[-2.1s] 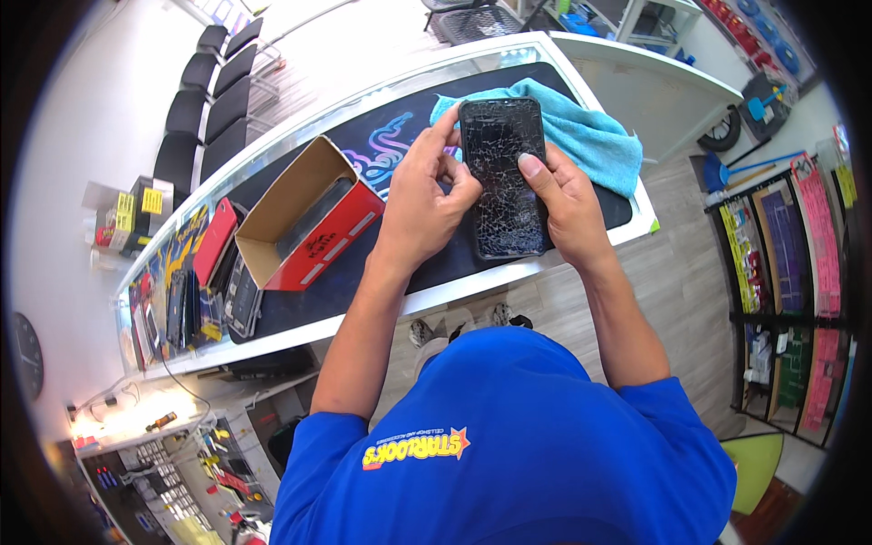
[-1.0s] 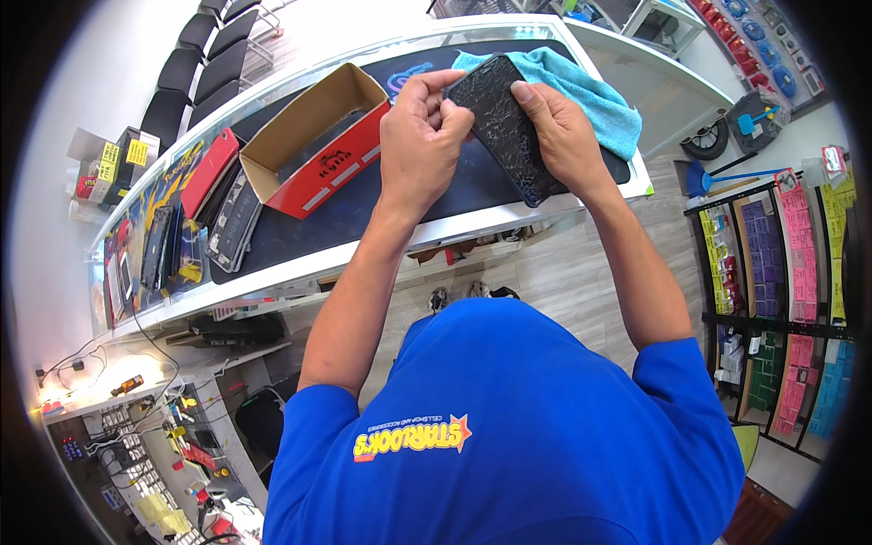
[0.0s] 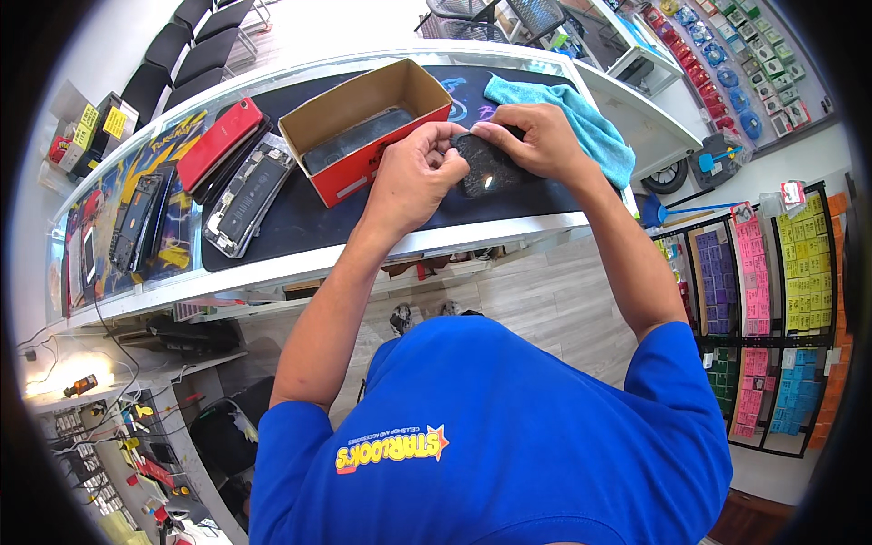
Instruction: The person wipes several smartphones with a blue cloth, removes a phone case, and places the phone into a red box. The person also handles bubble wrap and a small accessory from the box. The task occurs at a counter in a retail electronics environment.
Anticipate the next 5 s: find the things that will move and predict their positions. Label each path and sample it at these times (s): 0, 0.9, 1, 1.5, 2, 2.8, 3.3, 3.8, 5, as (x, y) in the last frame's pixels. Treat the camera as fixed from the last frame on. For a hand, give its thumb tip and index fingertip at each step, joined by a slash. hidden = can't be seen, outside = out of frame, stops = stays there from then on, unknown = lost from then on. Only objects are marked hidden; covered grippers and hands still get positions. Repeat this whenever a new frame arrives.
blue smartphone with cracked screen: (501, 161) (506, 136) (552, 108) (567, 134) (493, 137) (545, 81) (485, 81) (551, 86) (553, 117)
clear phone case with black rim: (500, 163) (450, 171) (460, 168) (477, 161) stops
blue microfiber cloth: (586, 127) (586, 127) (586, 127) (586, 127) (548, 110) (579, 74) (544, 138) (568, 137) (568, 137)
dark gray smartphone: (357, 140) (357, 140) (357, 140) (357, 140) (357, 140) (357, 140) (357, 140) (357, 140) (375, 124)
left hand: (456, 155)/(461, 137) (429, 157)/(434, 159) (419, 162)/(423, 164) (535, 139)/(531, 145) (488, 121)/(519, 125) (544, 73)/(572, 79) (476, 59)/(511, 67) (504, 64)/(488, 68) (377, 153)/(357, 118)
right hand: (478, 131)/(492, 132) (510, 167)/(489, 100) (576, 94)/(535, 56) (619, 95)/(563, 60) (563, 129)/(568, 106) (566, 90)/(562, 52) (560, 141)/(550, 110) (567, 92)/(545, 87) (565, 118)/(549, 117)

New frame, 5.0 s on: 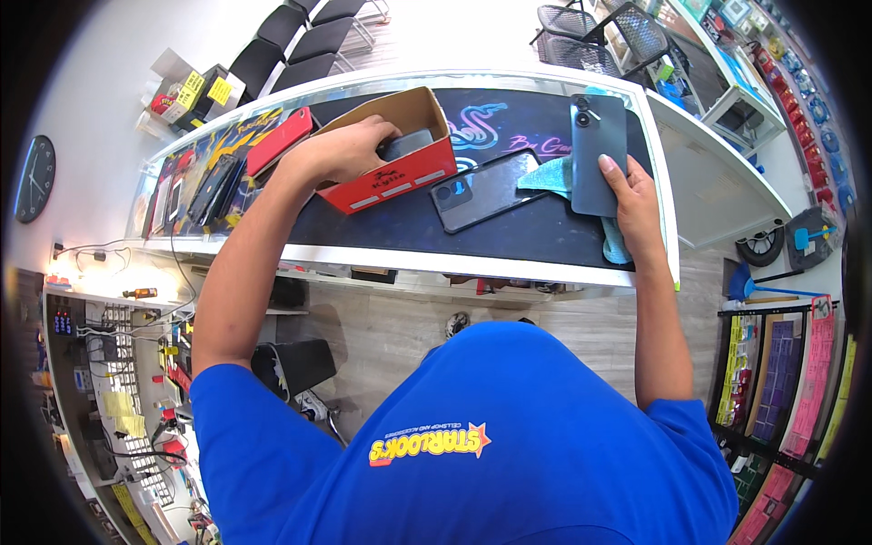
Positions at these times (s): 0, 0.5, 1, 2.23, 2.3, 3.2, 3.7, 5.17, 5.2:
blue smartphone with cracked screen: (598, 155) (606, 151) (612, 151) (577, 179) (577, 179) (577, 179) (577, 179) hidden hidden
red cardboard box: (388, 157) (388, 157) (388, 157) (277, 204) (264, 224) (259, 268) (216, 337) (218, 322) (217, 323)
dark gray smartphone: (402, 146) (375, 120) (529, 102) (529, 113) (529, 113) (529, 113) (529, 113) hidden hidden
small metal phone component: hidden hidden hidden (261, 246) (254, 263) hidden hidden (169, 377) (168, 377)
left hand: (399, 173)/(394, 136) (374, 120)/(376, 101) (545, 96)/(544, 77) (213, 207)/(216, 186) (204, 224)/(203, 201) (274, 355)/(268, 342) (222, 364)/(220, 357) (174, 379)/(167, 385) (173, 378)/(166, 385)
right hand: (603, 158)/(592, 154) (615, 154)/(602, 152) (625, 151)/(609, 149) (336, 276)/(340, 250) (324, 286)/(325, 256) (305, 274)/(262, 300) (227, 327)/(221, 343) (214, 311)/(208, 332) (213, 311)/(206, 333)

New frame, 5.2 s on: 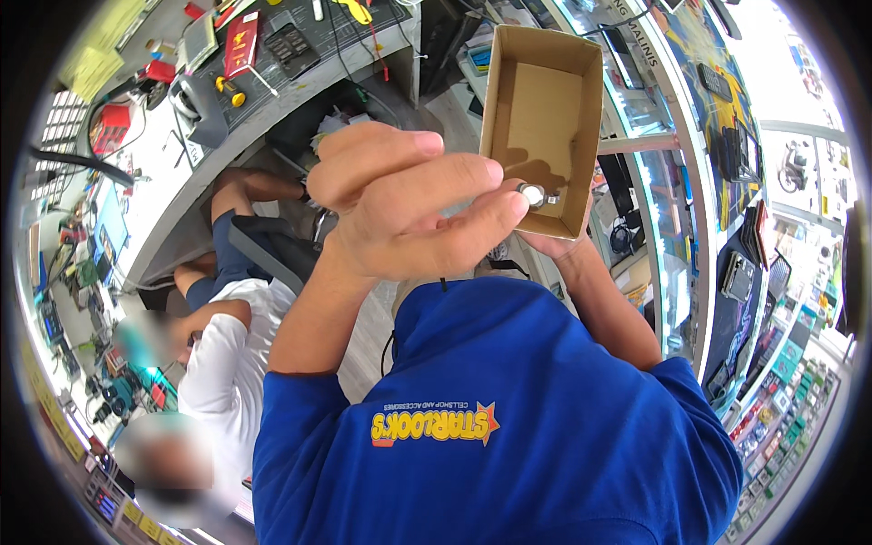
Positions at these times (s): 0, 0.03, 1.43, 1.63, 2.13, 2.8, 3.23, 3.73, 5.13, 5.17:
red cardboard box: (541, 132) (539, 130) (545, 119) (548, 117) (556, 114) (550, 112) (534, 108) (518, 108) (479, 169) (499, 178)
small metal phone component: (534, 196) (531, 191) (530, 73) (523, 60) (546, 66) (537, 74) (524, 81) hidden hidden hidden
left hand: (511, 191)/(517, 212) (509, 186)/(512, 207) (502, 87)/(502, 68) (505, 76)/(507, 46) (536, 80)/(535, 49) (528, 94)/(530, 53) (514, 104)/(515, 61) (333, 131)/(322, 129) (401, 179)/(379, 154) (425, 187)/(400, 150)
right hand: (593, 150)/(523, 125) (592, 148)/(522, 123) (603, 137)/(534, 106) (605, 135)/(538, 106) (610, 131)/(541, 105) (602, 123)/(528, 103) (595, 119)/(518, 98) (575, 128)/(518, 111) (534, 163)/(490, 168) (550, 183)/(505, 183)

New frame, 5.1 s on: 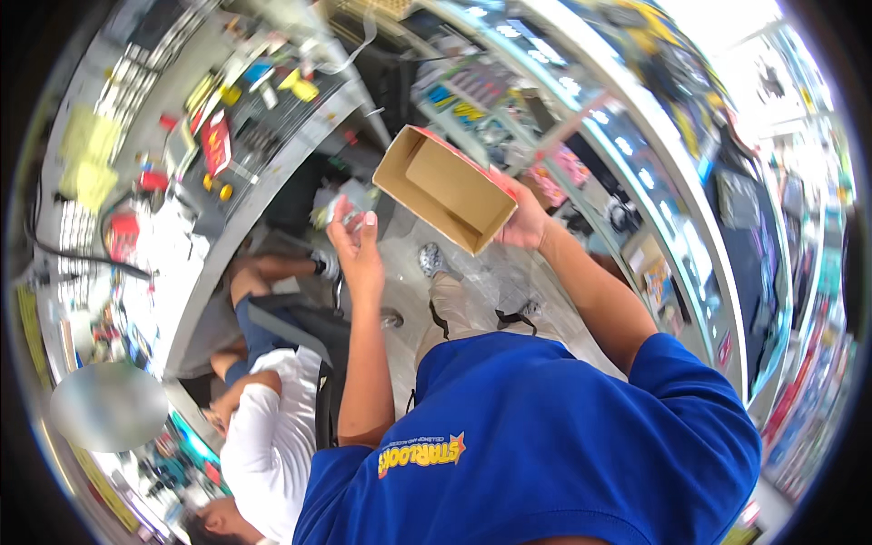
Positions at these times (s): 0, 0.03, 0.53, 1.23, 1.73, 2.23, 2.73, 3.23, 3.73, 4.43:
blue smartphone with cracked screen: hidden hidden (770, 346) (770, 346) (772, 341) (785, 354) (785, 354) (797, 336) (798, 333) (794, 358)
clear phone case with black rim: hidden hidden (760, 322) (760, 322) (759, 322) (785, 336) (792, 322) (791, 327) (791, 324) (788, 350)
red cardboard box: (446, 188) (466, 191) (685, 326) (781, 256) stops
left hand: (371, 215)/(350, 199) (390, 215)/(363, 190) (727, 274)/(712, 246) (805, 209)/(792, 187) (741, 332)/(767, 297) (780, 348)/(801, 301) (815, 304)/(819, 285) (812, 303)/(809, 295) (813, 328)/(808, 309) (778, 355)/(769, 342)
right hand: (490, 165)/(454, 184) (510, 178)/(471, 193) (728, 362)/(688, 343) (769, 346)/(770, 345) (756, 345)/(769, 348) (777, 368)/(776, 345) (771, 360)/(784, 342) (783, 341)/(795, 327) (792, 337)/(793, 317) (790, 365)/(792, 354)

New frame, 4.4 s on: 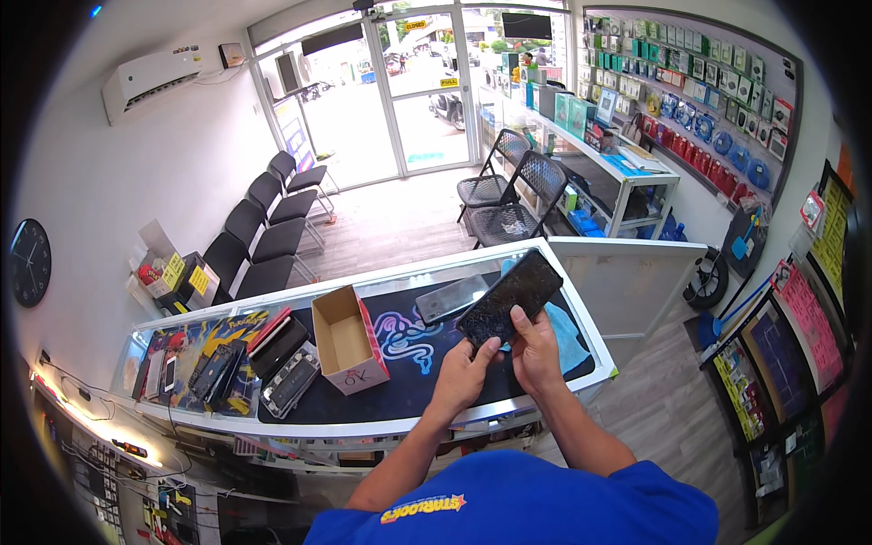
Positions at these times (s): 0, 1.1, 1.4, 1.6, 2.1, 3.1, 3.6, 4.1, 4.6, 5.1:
blue smartphone with cracked screen: (510, 300) (459, 343) (448, 333) (427, 320) (446, 312) (333, 288) (329, 298) stops
clear phone case with black rim: (510, 302) (458, 345) (447, 332) (427, 319) (451, 311) (333, 289) (329, 299) stops
blue microfiber cloth: (563, 338) (594, 280) (454, 380) (462, 335) (502, 342) (497, 377) (571, 364) (558, 349) (553, 358) (551, 361)
dark gray smartphone: (452, 297) (452, 297) (452, 297) (452, 297) (452, 297) (452, 297) (452, 297) (459, 295) (445, 290) (417, 277)
left hand: (494, 337)/(492, 338) (429, 305)/(474, 313) (420, 321)/(469, 312) (424, 315)/(469, 304) (439, 314)/(436, 292) (321, 258)/(329, 253) (329, 268)/(308, 247) (459, 312)/(447, 280) (449, 297)/(441, 285) (415, 264)/(411, 260)
right hand: (517, 309)/(513, 296) (595, 275)/(592, 258) (468, 397)/(451, 369) (460, 372)/(464, 336) (474, 363)/(480, 343) (532, 373)/(511, 361) (605, 355)/(585, 334) (583, 329)/(567, 326) (578, 346)/(559, 344) (574, 350)/(555, 347)

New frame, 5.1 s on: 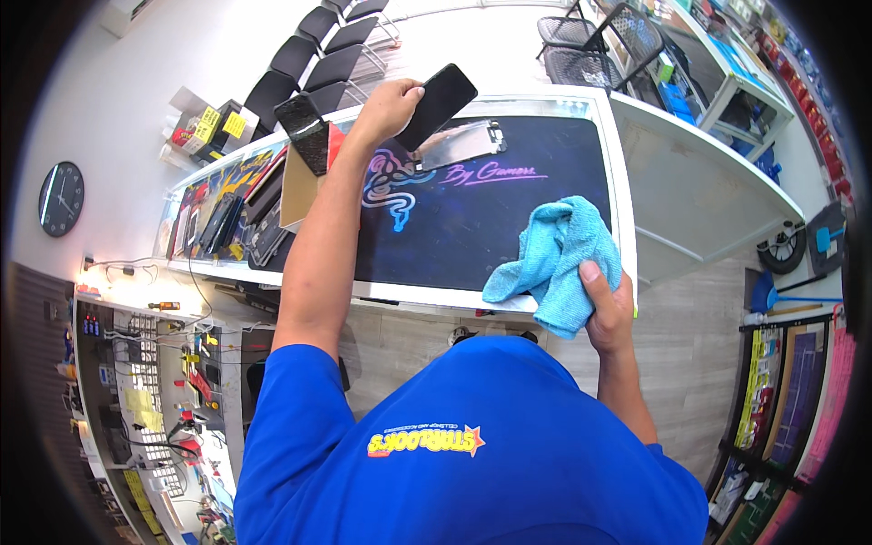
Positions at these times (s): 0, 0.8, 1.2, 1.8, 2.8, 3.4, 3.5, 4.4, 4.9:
blue microfiber cloth: (559, 262) (561, 264) (389, 286) (302, 311) (272, 320) (276, 363) (265, 394) (427, 297) (464, 271)
dark gray smartphone: (432, 108) (406, 179) (403, 179) (277, 341) (277, 364) (288, 383) (271, 367) (269, 114) (323, 144)
left hand: (423, 92)/(423, 87) (349, 145)/(446, 134) (340, 237)/(399, 205) (224, 373)/(231, 331) (273, 401)/(227, 382) (250, 401)/(265, 380) (253, 397)/(269, 373) (237, 147)/(238, 129) (311, 147)/(310, 144)
right hand: (588, 264)/(570, 245) (593, 261)/(580, 229) (382, 337)/(394, 243) (298, 302)/(293, 293) (245, 288)/(250, 299) (262, 365)/(281, 351) (262, 400)/(272, 377) (448, 285)/(435, 272) (488, 248)/(471, 253)

